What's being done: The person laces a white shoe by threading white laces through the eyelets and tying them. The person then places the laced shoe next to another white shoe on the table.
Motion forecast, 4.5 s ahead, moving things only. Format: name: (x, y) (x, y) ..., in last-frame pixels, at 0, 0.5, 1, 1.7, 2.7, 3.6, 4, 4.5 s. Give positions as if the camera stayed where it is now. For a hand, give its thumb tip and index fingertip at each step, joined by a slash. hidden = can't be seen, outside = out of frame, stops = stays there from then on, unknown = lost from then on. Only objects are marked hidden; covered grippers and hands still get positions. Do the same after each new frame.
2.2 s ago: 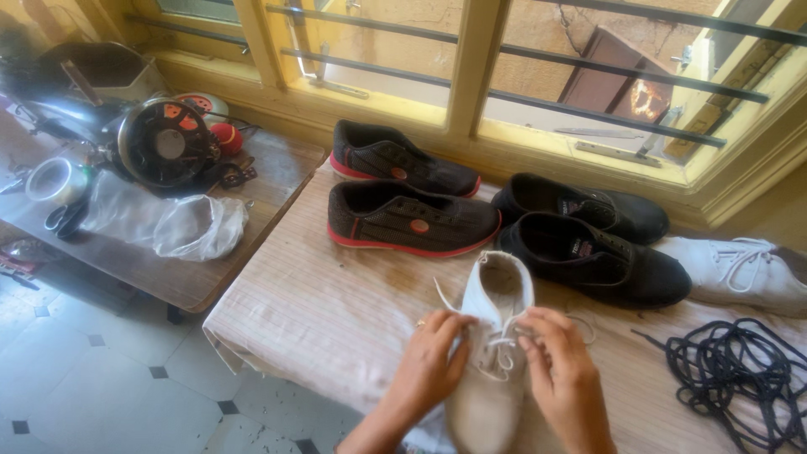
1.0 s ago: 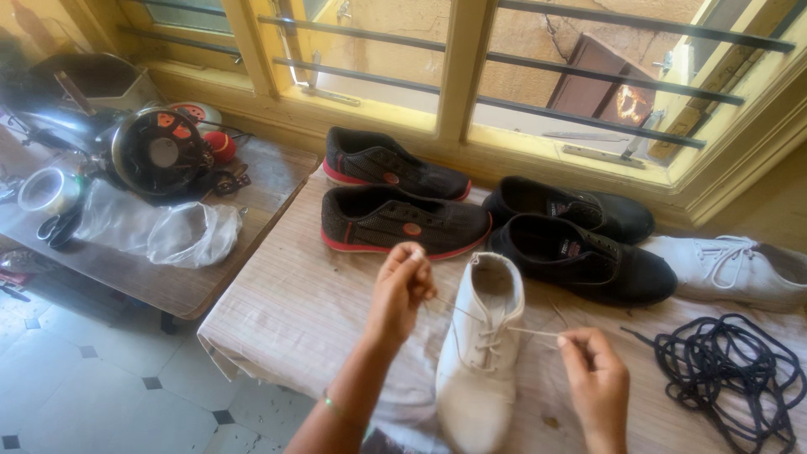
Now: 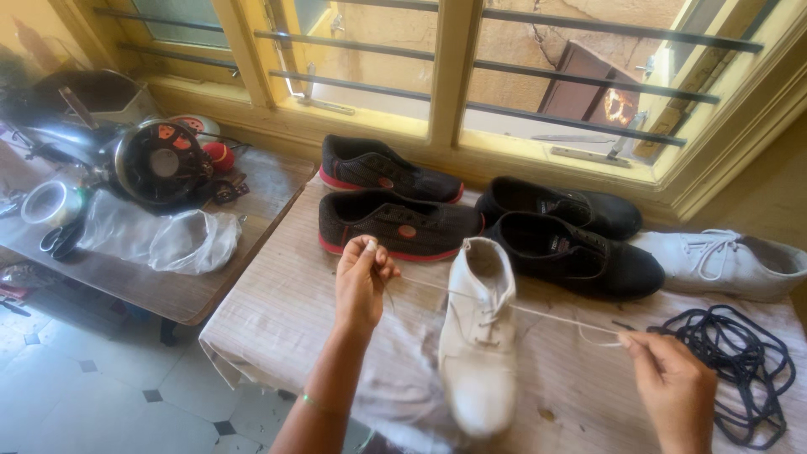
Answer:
white shoe: (479, 338) (477, 365) (477, 365) (477, 365) (471, 321) (466, 315) (464, 314) (458, 321)
white shoelace: (489, 311) (492, 325) (505, 309) (505, 316) (484, 294) (484, 290) (488, 282) (478, 294)
left hand: (372, 241)/(375, 243) (486, 239)/(496, 234) (599, 186)/(601, 159) (480, 227)/(487, 189) (484, 271)/(491, 276) (462, 256)/(477, 269) (466, 263)/(479, 271) (476, 264)/(476, 281)
right hand: (630, 338)/(630, 330) (622, 287)/(638, 288) (643, 178)/(612, 187) (590, 200)/(593, 173) (489, 326)/(499, 297) (502, 298)/(499, 302) (524, 284)/(518, 284) (508, 283)/(516, 273)

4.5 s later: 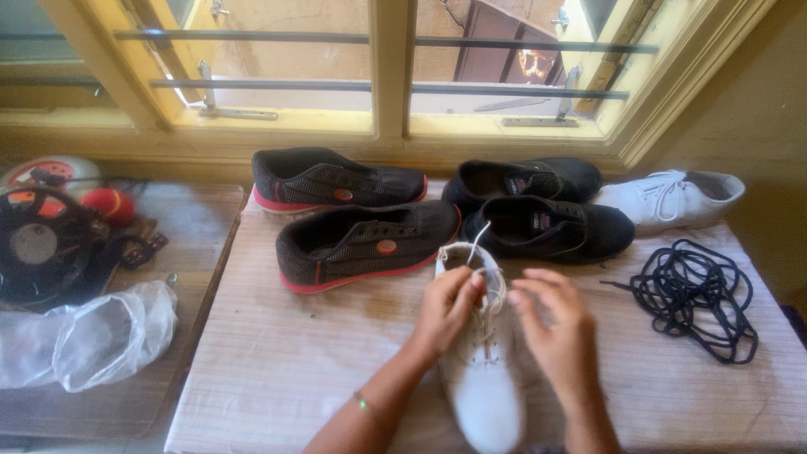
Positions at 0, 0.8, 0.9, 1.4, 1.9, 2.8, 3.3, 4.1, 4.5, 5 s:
white shoelace: (488, 309) (487, 277) (492, 277) (542, 300) (568, 298) (549, 299) (493, 318) (496, 326) (489, 321) (485, 320)
left hand: (479, 278)/(481, 294) (486, 281)/(500, 273) (493, 283)/(506, 273) (520, 318)/(519, 304) (511, 312)/(507, 307) (497, 295)/(494, 294) (428, 249)/(433, 257) (487, 299)/(485, 288) (486, 315)/(485, 310) (481, 322)/(479, 319)
right hand: (518, 292)/(523, 279) (486, 310)/(478, 301) (482, 314)/(472, 308) (634, 292)/(617, 286) (747, 292)/(734, 278) (763, 310)/(751, 298) (683, 294)/(715, 263) (512, 324)/(517, 321) (495, 334)/(498, 310) (492, 331)/(497, 305)

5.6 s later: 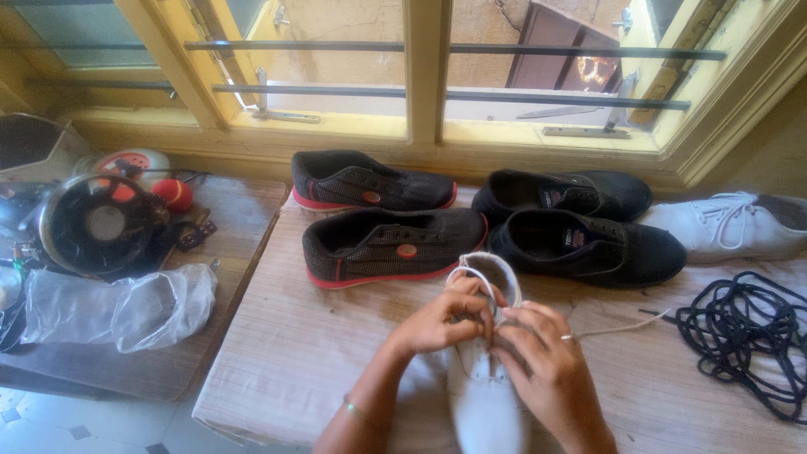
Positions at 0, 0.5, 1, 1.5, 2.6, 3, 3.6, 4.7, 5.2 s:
white shoelace: (489, 334) (486, 330) (501, 341) (498, 337) (496, 349) (495, 343) (495, 354) stops
left hand: (478, 336)/(485, 336) (473, 327)/(484, 306) (472, 312)/(487, 291) (470, 298)/(486, 272) (491, 327)/(486, 327) (481, 330)/(496, 324) (487, 326)/(495, 321) (489, 326)/(493, 321) (484, 328)/(488, 314)
right hand: (495, 354)/(502, 334) (487, 344)/(496, 337) (610, 365)/(589, 350) (503, 391)/(494, 379) (513, 373)/(506, 358) (508, 363)/(501, 348) (474, 404)/(472, 392) (526, 369)/(524, 360) (505, 398)/(503, 382)

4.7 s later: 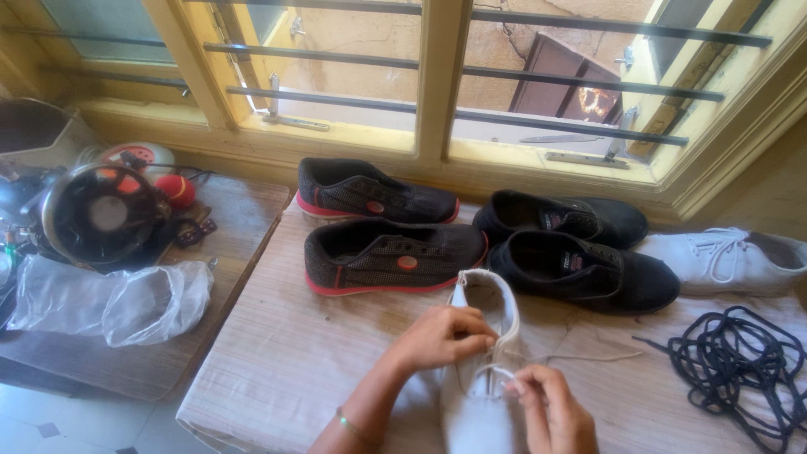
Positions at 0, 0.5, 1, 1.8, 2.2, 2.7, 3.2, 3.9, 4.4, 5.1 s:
left hand: (490, 342)/(494, 338) (485, 344)/(489, 330) (463, 329)/(459, 322) (471, 329)/(479, 324) (468, 321)/(477, 319) (453, 304)/(458, 302) (470, 331)/(472, 325) (475, 350)/(473, 341) (478, 367)/(480, 352) (457, 341)/(456, 340)
right hand: (523, 388)/(521, 379) (500, 417)/(499, 400) (496, 414)/(496, 401) (546, 364)/(543, 362) (541, 372)/(549, 372) (543, 377)/(544, 380) (552, 377)/(557, 354) (514, 389)/(508, 370) (502, 383)/(500, 370) (514, 382)/(516, 359)

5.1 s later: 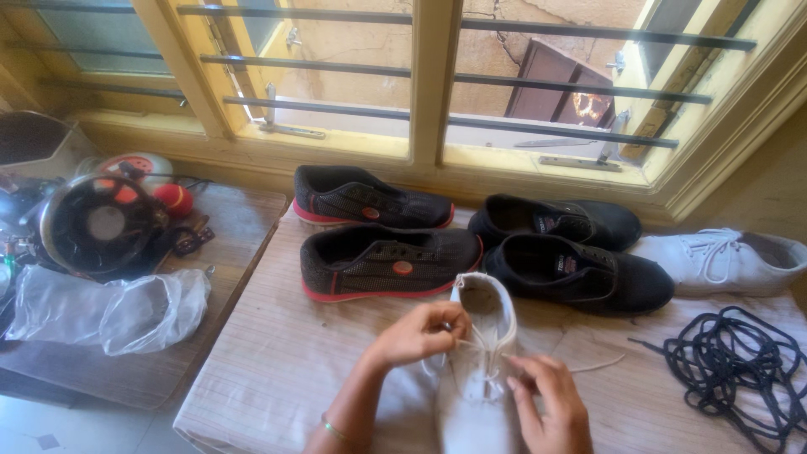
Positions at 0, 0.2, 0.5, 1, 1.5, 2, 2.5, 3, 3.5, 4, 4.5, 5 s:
white shoelace: (485, 357) (488, 359) (489, 359) (491, 356) (487, 364) (485, 362) (478, 361) (477, 364) (478, 379) (477, 377) (475, 373) (485, 366)
left hand: (454, 343)/(453, 342) (463, 338)/(460, 336) (468, 370)/(466, 349) (452, 336)/(466, 328) (412, 287)/(423, 264) (362, 318)/(370, 334) (331, 301)/(343, 307) (415, 325)/(390, 280) (462, 395)/(454, 376) (463, 401)/(456, 362) (449, 359)/(447, 354) (478, 365)/(482, 343)
right hand: (512, 383)/(513, 360) (514, 378)/(518, 367) (552, 365)/(547, 364) (597, 371)/(603, 359) (593, 366)/(595, 348) (593, 378)/(591, 364) (603, 383)/(604, 377) (526, 391)/(523, 375) (496, 392)/(502, 379) (490, 396)/(494, 386) (485, 399)/(488, 383) (496, 365)/(493, 331)

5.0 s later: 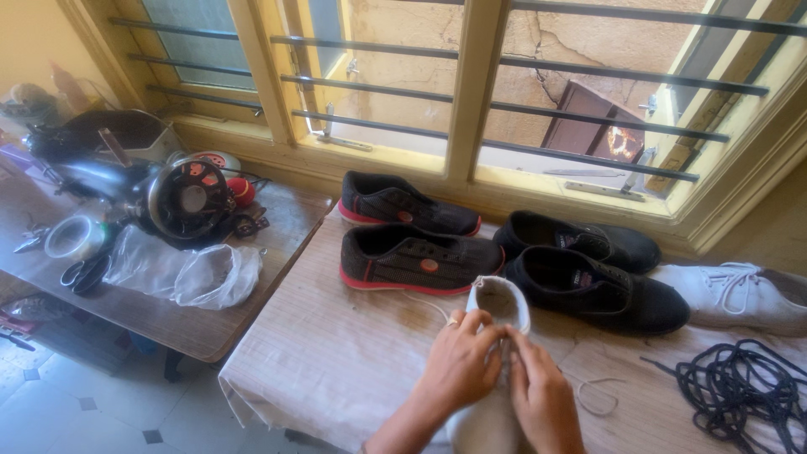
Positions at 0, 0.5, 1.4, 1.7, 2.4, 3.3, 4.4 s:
white shoelace: (503, 353) (498, 359) (499, 363) (496, 368) (496, 369) (489, 355) (491, 350)
left hand: (497, 350)/(502, 331) (476, 346)/(480, 338) (474, 370)/(481, 331) (468, 371)/(480, 333) (467, 372)/(481, 333) (460, 308)/(464, 304) (446, 275)/(453, 269)
right hand: (513, 356)/(513, 326) (514, 352)/(519, 344) (500, 396)/(501, 388) (493, 397)/(493, 393) (496, 408)/(494, 395) (491, 401)/(493, 392) (521, 376)/(529, 359)

